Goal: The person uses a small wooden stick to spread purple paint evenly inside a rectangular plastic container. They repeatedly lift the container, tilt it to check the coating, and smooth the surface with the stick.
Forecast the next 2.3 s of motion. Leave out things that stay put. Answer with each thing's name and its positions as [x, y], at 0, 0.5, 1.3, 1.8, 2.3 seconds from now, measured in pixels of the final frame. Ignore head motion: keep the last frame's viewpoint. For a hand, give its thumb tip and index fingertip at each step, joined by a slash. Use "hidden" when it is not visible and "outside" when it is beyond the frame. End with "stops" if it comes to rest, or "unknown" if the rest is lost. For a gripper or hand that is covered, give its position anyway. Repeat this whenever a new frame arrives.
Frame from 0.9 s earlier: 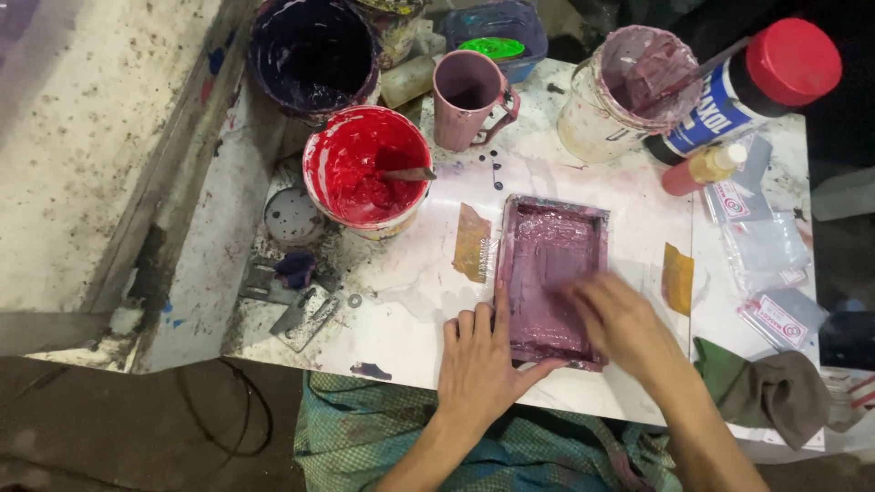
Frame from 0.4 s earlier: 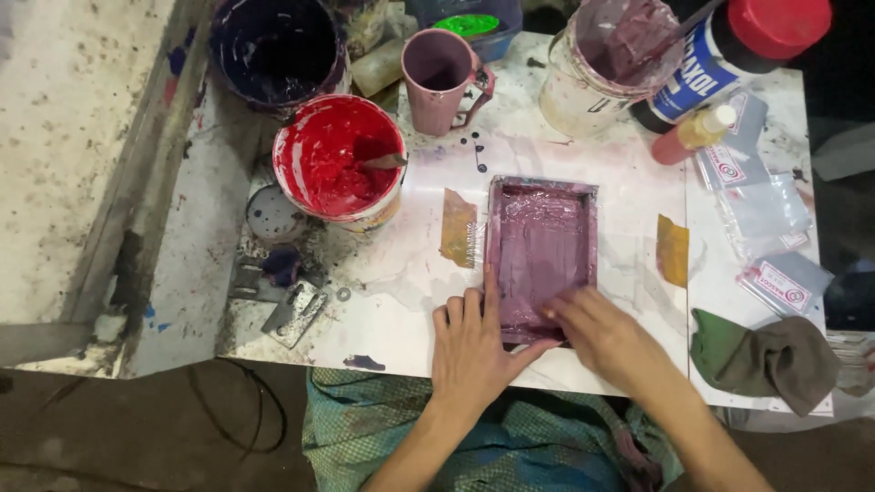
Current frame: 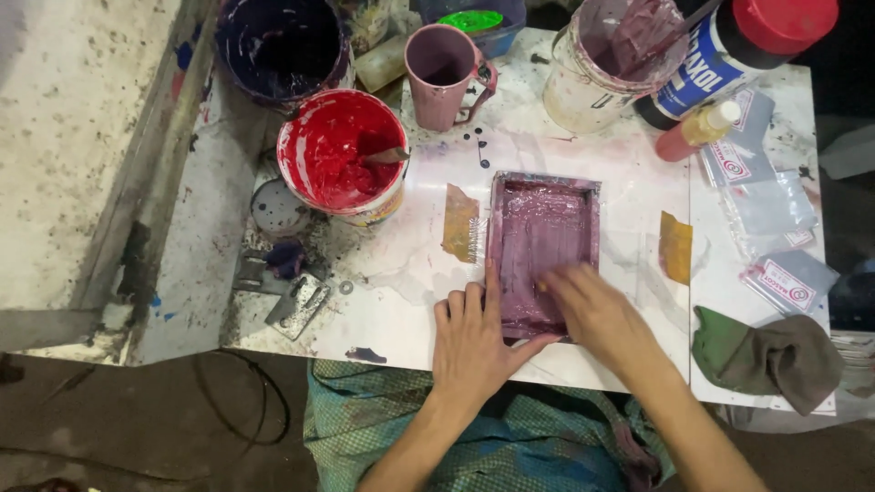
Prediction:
small paint-covered wooden stick: [545, 284] [531, 238] [557, 222] [579, 218] [568, 199]
right hand: [560, 303]/[542, 277] [532, 249]/[525, 242] [557, 233]/[557, 216] [582, 227]/[578, 216] [580, 203]/[566, 191]

